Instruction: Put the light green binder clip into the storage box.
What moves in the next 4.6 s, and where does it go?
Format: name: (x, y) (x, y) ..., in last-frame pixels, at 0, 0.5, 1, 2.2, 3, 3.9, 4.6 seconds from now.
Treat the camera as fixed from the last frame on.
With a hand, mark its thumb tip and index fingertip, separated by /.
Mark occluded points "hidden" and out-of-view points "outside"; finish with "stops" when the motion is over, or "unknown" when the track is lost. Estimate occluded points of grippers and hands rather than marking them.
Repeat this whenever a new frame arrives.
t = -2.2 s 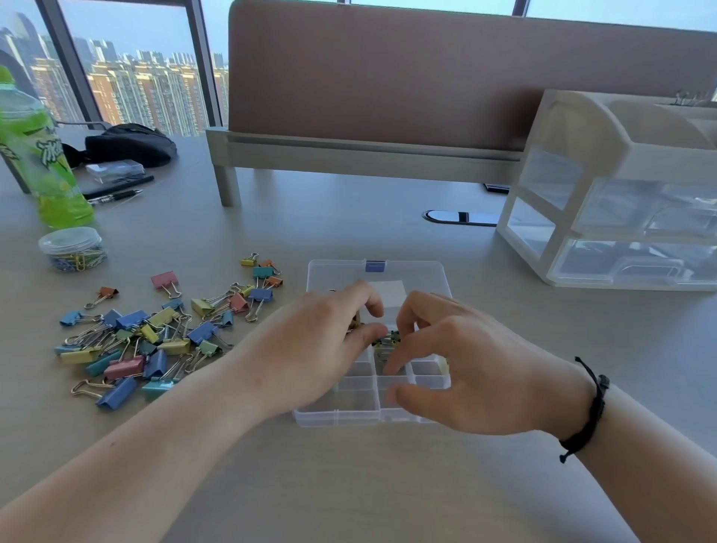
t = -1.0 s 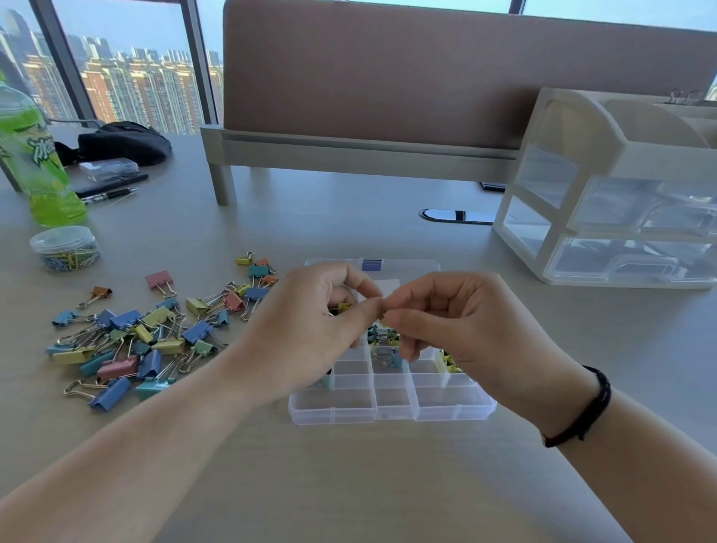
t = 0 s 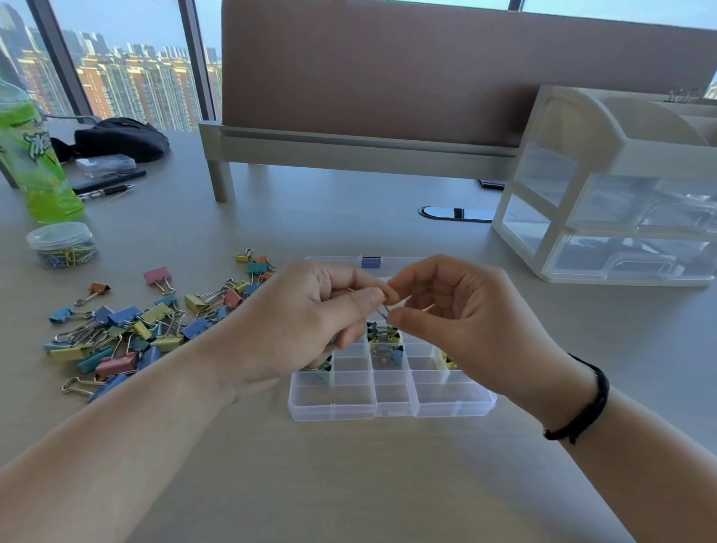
light green binder clip: (383, 311) (385, 347) (392, 351) (389, 353) (380, 352) hidden hidden
teal green binder clip: hidden hidden hidden hidden hidden (389, 315) (384, 348)
yellow binder clip: (341, 324) (341, 334) (350, 338) hidden hidden (373, 310) (331, 300)
left hand: (376, 291)/(398, 306) (382, 342)/(387, 342) (395, 340)/(402, 343) (391, 343)/(385, 346) (369, 299)/(376, 325) (377, 322)/(412, 311) (365, 300)/(372, 308)
right hand: (390, 316)/(388, 293) (390, 357)/(392, 344) (399, 353)/(395, 347) (400, 351)/(399, 352) (379, 360)/(368, 360) (386, 321)/(385, 309) (387, 350)/(387, 350)

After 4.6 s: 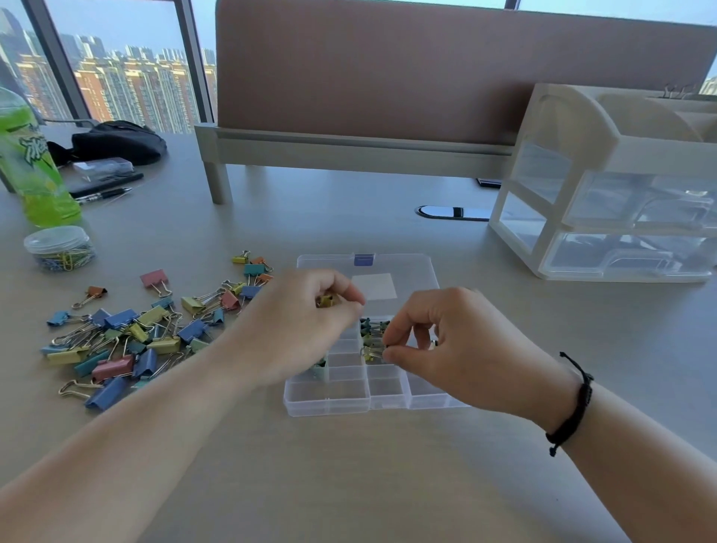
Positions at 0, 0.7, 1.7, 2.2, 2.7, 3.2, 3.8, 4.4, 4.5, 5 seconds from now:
yellow binder clip: (326, 300) hidden hidden hidden hidden hidden hidden (349, 296) (350, 294) hidden
left hand: (360, 300)/(367, 308) (385, 340)/(378, 347) (389, 347)/(373, 348) (395, 347)/(374, 348) (387, 345)/(376, 345) (371, 332)/(375, 341) (359, 307)/(370, 320) (340, 301)/(370, 285) (345, 299)/(372, 280) (376, 309)/(378, 314)
right hand: (382, 350)/(382, 350) (386, 350)/(386, 352) (384, 341)/(382, 350) (386, 335)/(381, 347) (382, 342)/(379, 351) (381, 344)/(381, 353) (399, 353)/(388, 365) (399, 357)/(372, 360) (400, 358)/(371, 361) (404, 357)/(380, 361)

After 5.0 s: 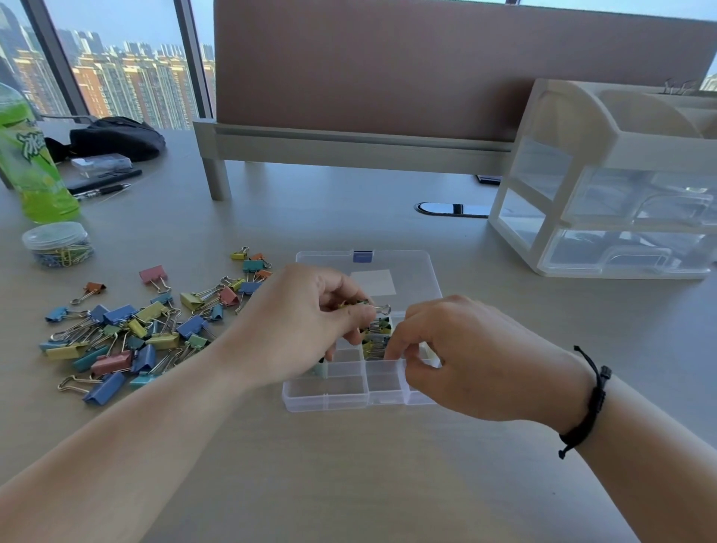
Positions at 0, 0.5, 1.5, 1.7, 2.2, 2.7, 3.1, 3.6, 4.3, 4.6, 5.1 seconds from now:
light green binder clip: (372, 312) (380, 343) (384, 353) (378, 354) (376, 354) (376, 354) (374, 353) (371, 356) (371, 356) hidden hidden
yellow binder clip: hidden hidden hidden hidden hidden hidden hidden (369, 321) (379, 333) (380, 343) (384, 350)
left hand: (375, 305)/(377, 310) (382, 338)/(392, 337) (377, 348)/(386, 353) (379, 345)/(390, 350) (382, 336)/(387, 326) (383, 336)/(388, 329) (378, 336)/(382, 319) (358, 323)/(387, 309) (386, 341)/(388, 318) (380, 351)/(387, 335) (382, 352)/(390, 325)
right hand: (403, 352)/(378, 356) (399, 353)/(379, 358) (404, 352)/(382, 355) (401, 360)/(371, 359) (398, 358)/(366, 366) (396, 358)/(364, 365) (400, 361)/(358, 361) (396, 361)/(371, 361) (397, 362)/(377, 358) (397, 359)/(381, 362) (385, 341)/(393, 322)

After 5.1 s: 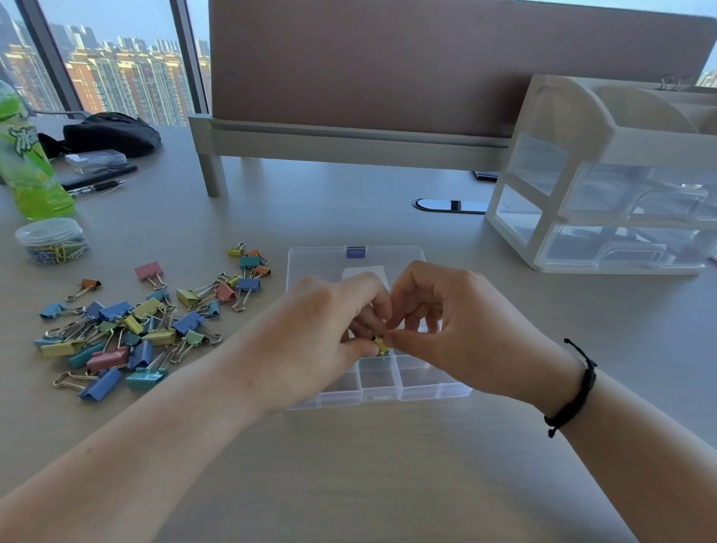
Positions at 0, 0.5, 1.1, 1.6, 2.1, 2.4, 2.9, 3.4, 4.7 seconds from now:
yellow binder clip: (381, 345) (379, 342) (380, 341) (380, 353) (374, 361) (374, 360) (371, 351) (371, 347) (378, 357)
left hand: (379, 348)/(387, 320) (380, 348)/(377, 311) (349, 320)/(373, 313) (351, 324)/(372, 315) (363, 349)/(381, 339) (377, 339)/(385, 339) (375, 326)/(372, 336) (369, 320)/(367, 330) (368, 341)/(373, 344)
right hand: (382, 336)/(391, 317) (386, 344)/(362, 343) (387, 337)/(381, 333) (383, 346)/(370, 349) (391, 353)/(366, 359) (396, 341)/(376, 348) (386, 343)/(378, 332) (378, 343)/(370, 338) (381, 347)/(366, 351)

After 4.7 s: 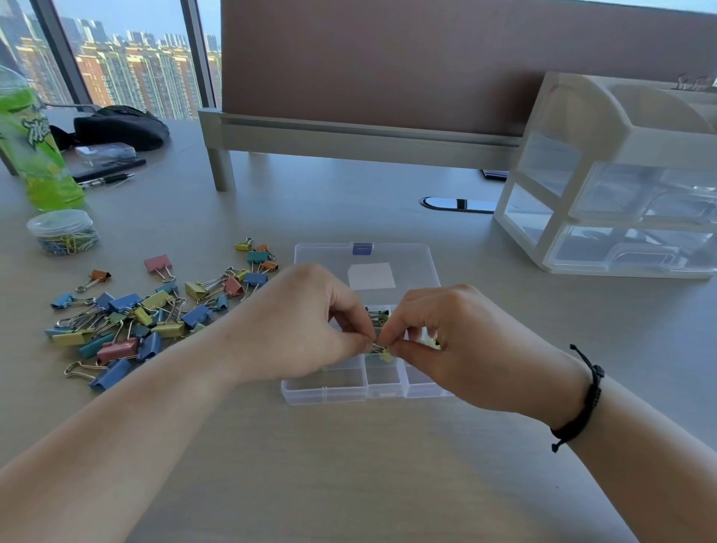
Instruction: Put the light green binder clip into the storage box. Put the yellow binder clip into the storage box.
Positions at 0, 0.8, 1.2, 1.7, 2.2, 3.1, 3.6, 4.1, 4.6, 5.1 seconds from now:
handful of yellow and green binder clips: hidden hidden hidden hidden hidden hidden (137, 304) (131, 277) (112, 260) (42, 272)
left hand: (376, 338)/(381, 341) (364, 341)/(389, 339) (361, 344)/(394, 348) (375, 354)/(380, 359) (399, 367)/(388, 341) (235, 288)/(245, 281) (122, 314)/(157, 306) (137, 277)/(146, 274) (100, 247)/(129, 244) (41, 260)/(38, 249)
right hand: (389, 344)/(374, 348) (395, 341)/(374, 347) (398, 343)/(376, 353) (404, 343)/(367, 346) (394, 342)/(383, 319) (331, 313)/(317, 312) (214, 302)/(195, 298) (208, 304)/(200, 294) (122, 255)/(133, 242) (89, 331)/(108, 287)

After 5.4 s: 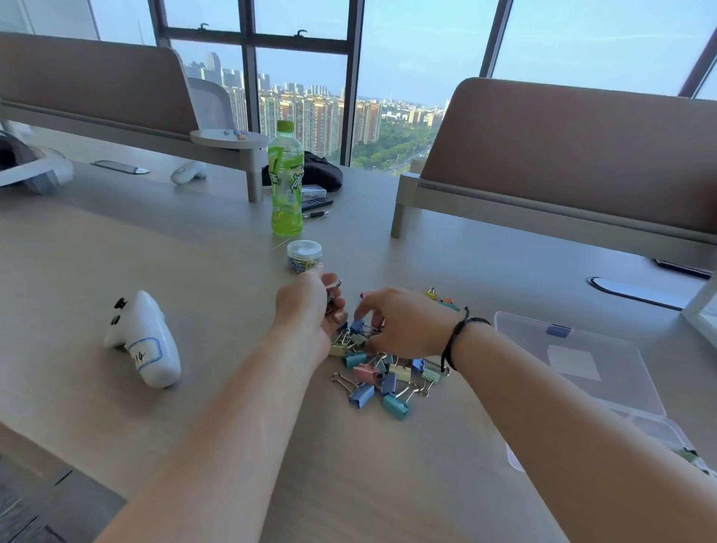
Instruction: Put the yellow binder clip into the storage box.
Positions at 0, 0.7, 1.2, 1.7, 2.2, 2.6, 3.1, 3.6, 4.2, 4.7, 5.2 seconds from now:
handful of yellow and green binder clips: (332, 294) (329, 297) (331, 297) (341, 302) (369, 321) (346, 310) (363, 315) (353, 311) (353, 305) (493, 374) hidden
small binder clip: hidden hidden hidden hidden hidden hidden hidden hidden (383, 341) (623, 377) (620, 456)
left hand: (321, 269)/(338, 280) (310, 261)/(337, 277) (312, 261)/(338, 278) (334, 264)/(354, 283) (369, 285)/(391, 292) (355, 278)/(359, 294) (345, 264)/(382, 289) (341, 266)/(374, 286) (377, 267)/(362, 296) (533, 363)/(487, 389) (618, 328)/(561, 358)
right hand: (361, 342)/(352, 314) (343, 371)/(340, 328) (350, 355)/(345, 334) (356, 368)/(360, 349) (367, 310)/(370, 293) (388, 371)/(381, 357) (380, 370)/(375, 354) (365, 365)/(364, 352) (393, 346)/(384, 339) (622, 390)/(622, 384) (626, 458)/(624, 460)

